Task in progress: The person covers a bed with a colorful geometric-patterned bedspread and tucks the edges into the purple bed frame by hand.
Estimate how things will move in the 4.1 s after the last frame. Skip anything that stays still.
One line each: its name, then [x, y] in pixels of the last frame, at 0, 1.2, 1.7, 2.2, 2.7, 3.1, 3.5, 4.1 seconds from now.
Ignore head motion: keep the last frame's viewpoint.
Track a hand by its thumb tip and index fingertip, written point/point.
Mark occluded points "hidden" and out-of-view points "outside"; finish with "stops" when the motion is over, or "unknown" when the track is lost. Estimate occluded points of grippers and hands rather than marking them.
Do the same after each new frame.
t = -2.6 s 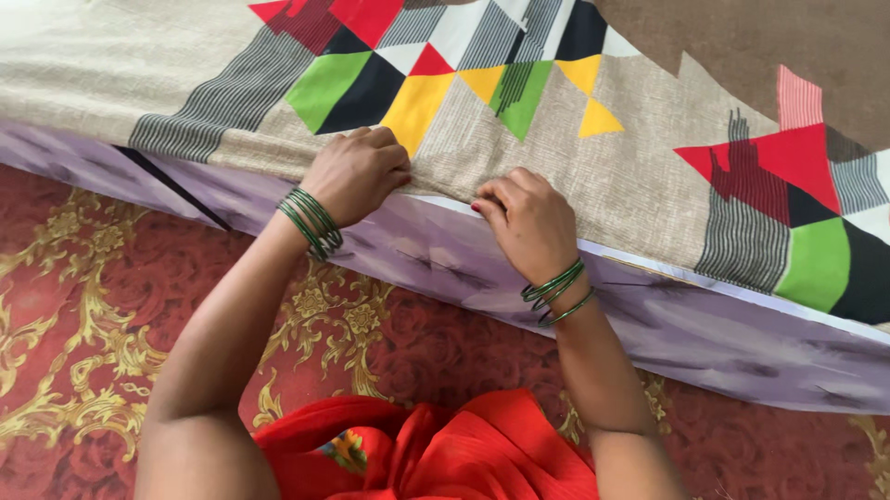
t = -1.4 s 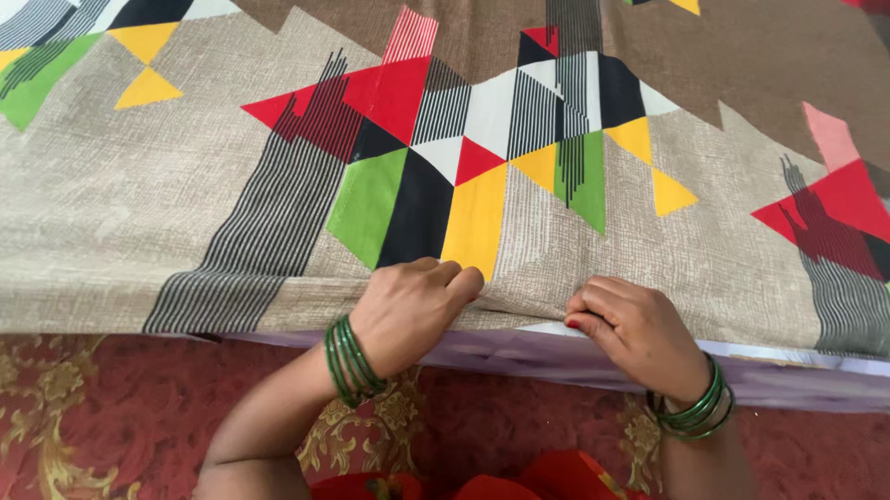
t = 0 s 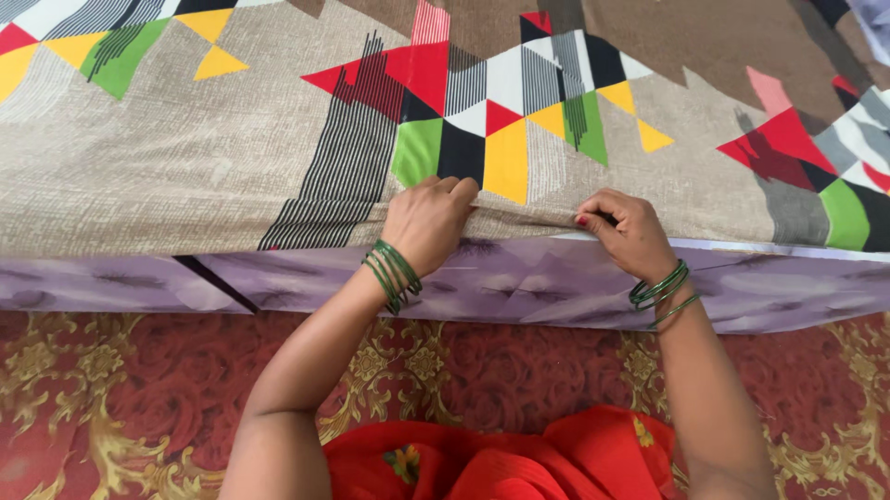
left hand: [472, 207]/[461, 204] [468, 193]/[479, 179] [510, 245]/[507, 231] [497, 258]/[485, 212] [482, 271]/[481, 208] [507, 246]/[473, 210] [499, 244]/[466, 184] [504, 235]/[490, 204]
right hand: [576, 220]/[581, 219] [542, 225]/[551, 211] [575, 195]/[578, 192] [581, 205]/[573, 203] [564, 179]/[567, 139] [579, 173]/[586, 142] [533, 252]/[553, 210] [541, 272]/[546, 220]

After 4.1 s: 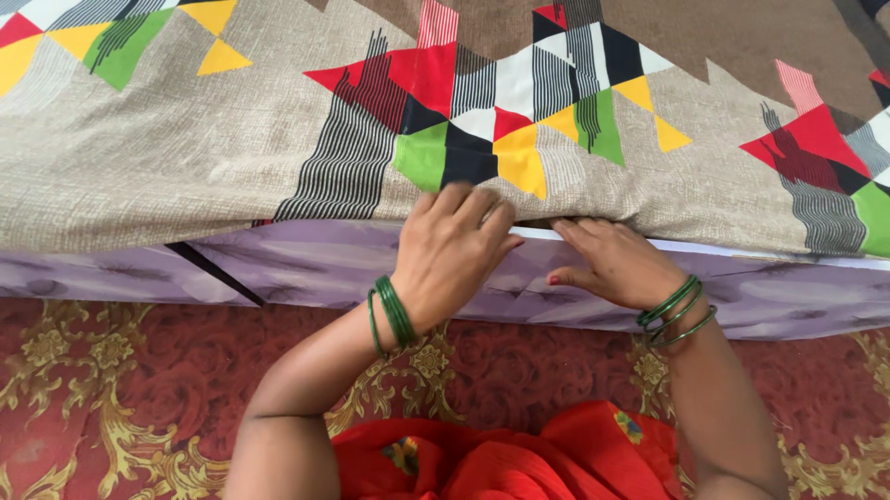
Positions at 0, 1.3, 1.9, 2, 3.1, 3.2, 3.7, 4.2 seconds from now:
geometric-patterned bedspread: [503, 119] [513, 116] [514, 117] [510, 116] [502, 107] [498, 105] [488, 106] [421, 107]
left hand: [517, 241]/[503, 209] [497, 213]/[464, 205] [496, 204]/[467, 203] [488, 200]/[460, 198] [447, 182]/[425, 189] [445, 180]/[423, 189] [418, 181]/[400, 191] [335, 176]/[314, 185]
right hand: [553, 278]/[558, 224] [590, 221]/[586, 215] [510, 229]/[523, 216] [508, 228]/[520, 216] [528, 245]/[535, 202] [566, 229]/[582, 197] [598, 251]/[615, 217] [589, 246]/[613, 231]

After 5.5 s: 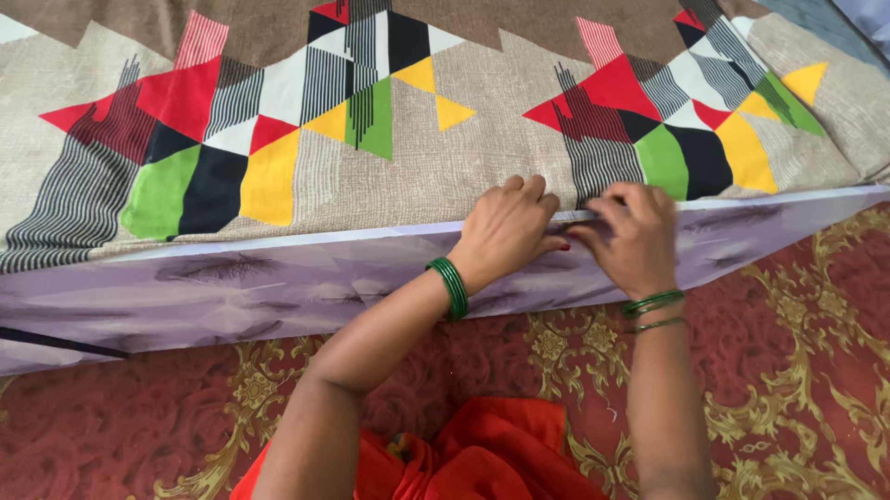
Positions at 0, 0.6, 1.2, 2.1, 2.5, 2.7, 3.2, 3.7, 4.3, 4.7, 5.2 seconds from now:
geometric-patterned bedspread: [320, 122] [303, 117] [301, 97] [386, 103] [456, 108] [494, 116] [540, 112] [543, 111] [540, 121] [546, 110] [568, 115]
left hand: [563, 250]/[541, 211] [560, 234]/[541, 209] [503, 223]/[493, 183] [450, 230]/[441, 201] [506, 231]/[502, 205] [493, 236]/[484, 207] [517, 220]/[513, 198] [480, 217]/[472, 192] [500, 211]/[485, 188] [493, 209]/[476, 185] [491, 218]/[474, 196]
right hand: [571, 228]/[596, 209] [580, 203]/[602, 202] [593, 168]/[608, 196] [568, 203]/[587, 211] [557, 219]/[579, 215] [576, 238]/[611, 225] [577, 228]/[594, 202] [540, 214]/[570, 199] [554, 222]/[585, 197] [531, 206]/[545, 188] [504, 218]/[516, 196]

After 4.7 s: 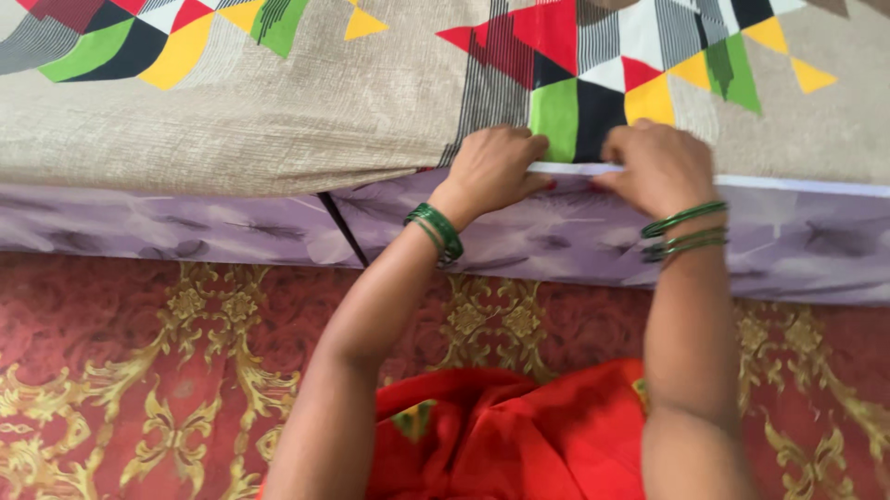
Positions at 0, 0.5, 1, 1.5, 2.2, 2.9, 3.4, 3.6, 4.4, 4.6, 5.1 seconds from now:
geometric-patterned bedspread: [619, 75] [644, 81] [647, 84] [610, 91] [567, 88] [580, 91] [571, 88] [568, 88] stops
left hand: [550, 182]/[535, 156] [547, 191]/[531, 168] [557, 195]/[545, 169] [436, 144]/[422, 131] [367, 137]/[364, 138] [334, 128]/[325, 127] [346, 134]/[339, 127] [336, 141]/[332, 142] [338, 127]/[332, 126] [341, 152]/[328, 149] [327, 172]/[310, 180]
right hand: [593, 182]/[611, 163] [561, 191]/[577, 169] [555, 182]/[560, 166] [567, 165]/[572, 161] [494, 154]/[500, 153] [471, 173]/[474, 159] [485, 169]/[484, 155] [492, 180]/[490, 165] [405, 205]/[409, 189] [412, 243]/[422, 230] [424, 235]/[428, 227]

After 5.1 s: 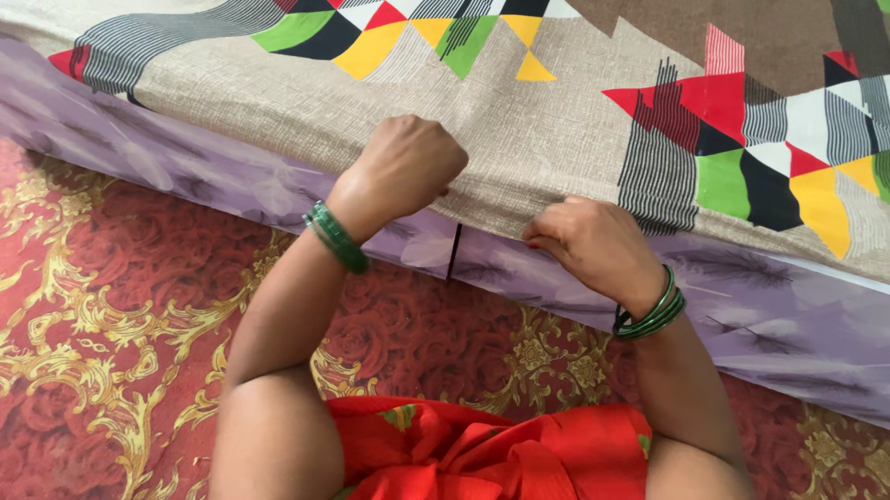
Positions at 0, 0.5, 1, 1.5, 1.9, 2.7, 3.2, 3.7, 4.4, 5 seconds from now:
geometric-patterned bedspread: [706, 132] [711, 126] [707, 115] [710, 116] [709, 116] [709, 111] [713, 107] [712, 111] [718, 109] [706, 112]
left hand: [444, 171]/[428, 175] [431, 194]/[440, 166] [436, 105]/[441, 88] [454, 107]/[446, 114] [458, 134]/[437, 142] [488, 155]/[455, 162] [495, 155]/[473, 161] [480, 148]/[490, 114] [486, 176]/[482, 160] [505, 155]/[497, 121]
right hand: [531, 246]/[535, 239] [547, 230]/[546, 211] [564, 166]/[568, 139] [568, 148]/[574, 138] [566, 151]/[574, 140] [593, 148]/[602, 113] [606, 141]/[613, 132] [580, 197]/[568, 177] [544, 158]/[563, 137] [605, 207]/[606, 183]

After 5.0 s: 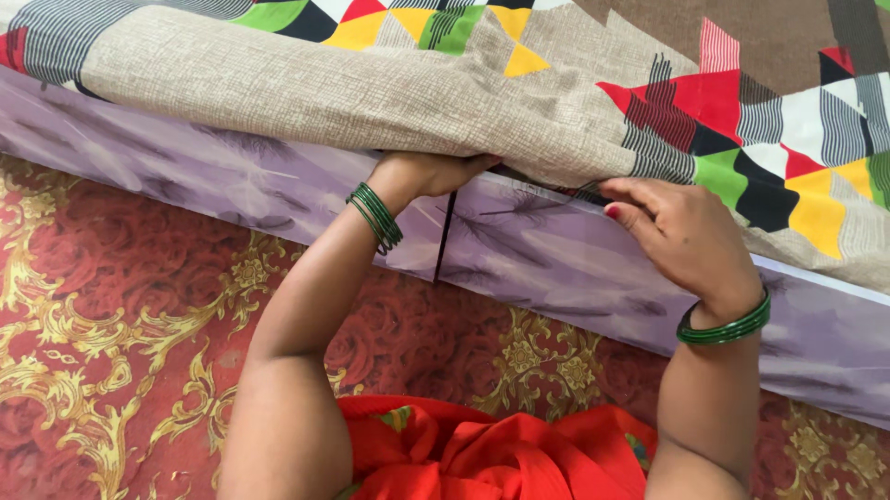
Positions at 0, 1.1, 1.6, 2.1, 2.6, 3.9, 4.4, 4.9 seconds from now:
geometric-patterned bedspread: [704, 119] [703, 119] [704, 112] [701, 120] [693, 122] [664, 115] [675, 113] [718, 127]
left hand: [502, 159]/[493, 124] [567, 201]/[573, 188] [597, 186]/[552, 196] [586, 209]/[561, 204] [599, 217]/[577, 200] [541, 203]/[537, 198] [530, 191]/[524, 184] [513, 204]/[506, 188]
right hand: [604, 214]/[604, 189] [676, 233]/[676, 209] [673, 229]/[678, 221] [674, 241]/[688, 230] [653, 226]/[667, 216] [549, 224]/[569, 204] [541, 212]/[563, 191] [526, 214]/[543, 193]

